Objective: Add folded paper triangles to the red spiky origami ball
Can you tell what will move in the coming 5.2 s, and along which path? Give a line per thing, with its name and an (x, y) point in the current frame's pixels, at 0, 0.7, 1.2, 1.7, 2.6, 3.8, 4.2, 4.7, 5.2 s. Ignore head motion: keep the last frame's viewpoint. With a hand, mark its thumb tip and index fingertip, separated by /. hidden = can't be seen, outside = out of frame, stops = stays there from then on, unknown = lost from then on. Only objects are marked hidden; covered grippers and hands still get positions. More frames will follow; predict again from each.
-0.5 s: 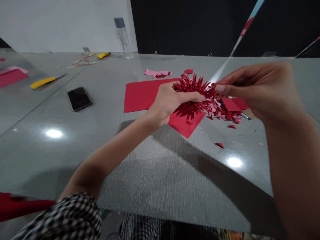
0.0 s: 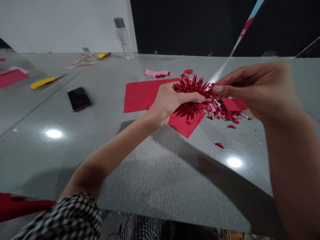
left hand: (210, 97)/(200, 92) (209, 94)/(199, 91) (206, 96)/(195, 90) (211, 93)/(203, 91) (206, 83)/(200, 84) (210, 89)/(199, 84) (210, 88)/(198, 85) (206, 86)/(196, 84) (206, 86)/(195, 84)
right hand: (210, 94)/(217, 86) (205, 87)/(212, 80) (201, 94)/(223, 87) (204, 88)/(224, 86) (206, 89)/(227, 89) (209, 81)/(229, 78) (209, 80)/(231, 77) (210, 81)/(230, 79) (212, 77)/(232, 77)

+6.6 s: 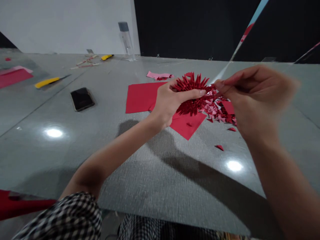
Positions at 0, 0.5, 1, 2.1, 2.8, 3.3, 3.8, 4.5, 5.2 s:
left hand: (212, 91)/(198, 87) (212, 90)/(199, 87) (211, 93)/(198, 88) (210, 92)/(199, 88) (210, 92)/(199, 88) (213, 91)/(201, 88) (216, 91)/(201, 85) (216, 95)/(205, 89) (212, 95)/(203, 90)
right hand: (207, 84)/(225, 86) (215, 84)/(228, 84) (208, 84)/(227, 85) (210, 84)/(226, 86) (212, 89)/(224, 88) (214, 83)/(227, 84) (215, 79)/(231, 90) (215, 84)/(233, 85) (214, 83)/(233, 86)

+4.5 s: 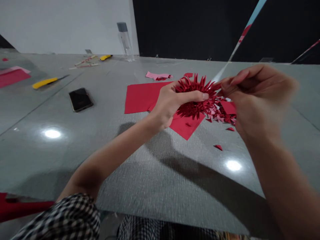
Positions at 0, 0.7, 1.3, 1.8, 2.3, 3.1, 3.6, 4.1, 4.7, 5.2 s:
right hand: (214, 84)/(231, 85) (213, 83)/(231, 86) (220, 88)/(227, 89) (217, 81)/(234, 92) (225, 84)/(236, 94) (223, 85)/(232, 98) (219, 83)/(232, 97) (226, 80)/(237, 97) (225, 83)/(243, 99) (226, 78)/(229, 97)

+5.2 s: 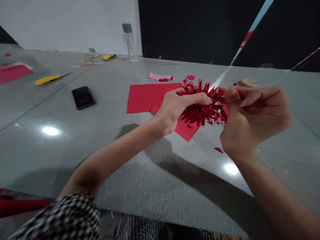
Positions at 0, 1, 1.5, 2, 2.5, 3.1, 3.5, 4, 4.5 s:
red spiky origami ball: (200, 103) (194, 99) (197, 100) (198, 100) (199, 97) (202, 97) (203, 101) (207, 107) (207, 108)
left hand: (214, 97)/(208, 98) (210, 95)/(202, 92) (219, 106)/(213, 97) (219, 102)/(207, 94) (220, 98)/(216, 91) (215, 106)/(212, 95) (217, 109)/(212, 96) (221, 118)/(215, 103) (224, 116)/(219, 102)
right hand: (230, 84)/(232, 102) (211, 93)/(216, 90) (216, 89)/(221, 88) (213, 91)/(219, 91) (215, 96)/(219, 88) (218, 98)/(222, 91) (220, 96)/(222, 93) (224, 102)/(226, 102) (227, 98)/(224, 100)

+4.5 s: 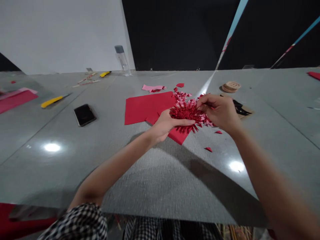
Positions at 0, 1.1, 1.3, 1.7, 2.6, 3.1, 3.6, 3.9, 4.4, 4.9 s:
red spiky origami ball: (186, 117) (180, 111) (181, 111) (179, 108) (180, 107) (180, 110) (180, 107) (182, 104) (184, 109) (183, 114)
left hand: (196, 123)/(193, 112) (188, 111)/(184, 100) (186, 109)/(182, 99) (186, 107)/(181, 99) (187, 110)/(184, 100) (188, 114)/(185, 105) (188, 106)/(184, 100) (182, 98)/(180, 100) (186, 112)/(184, 98) (186, 103)/(183, 104)
right hand: (200, 107)/(197, 110) (185, 121)/(189, 109) (185, 117)/(190, 108) (188, 108)/(191, 104) (192, 110)/(193, 104) (193, 108)/(193, 106) (192, 102)/(195, 102) (184, 111)/(190, 105) (186, 111)/(188, 106) (183, 116)/(186, 107)

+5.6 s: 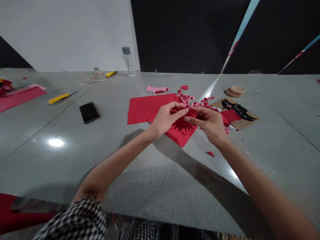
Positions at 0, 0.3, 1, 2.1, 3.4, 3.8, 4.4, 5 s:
red spiky origami ball: (185, 119) (184, 118) (186, 111) stops
left hand: (191, 109)/(186, 110) (186, 103)/(183, 103) (185, 111)/(182, 105) (190, 111)/(187, 104) (183, 101)/(183, 105) (181, 101)/(181, 104) (179, 99)/(179, 104) (179, 105)/(180, 105)
right hand: (182, 120)/(186, 112) (184, 116)/(190, 112) (192, 110)/(196, 101) (196, 106)/(199, 102) (197, 103)/(199, 105) (198, 103)/(200, 106) (199, 101)/(201, 109) (198, 103)/(200, 106)

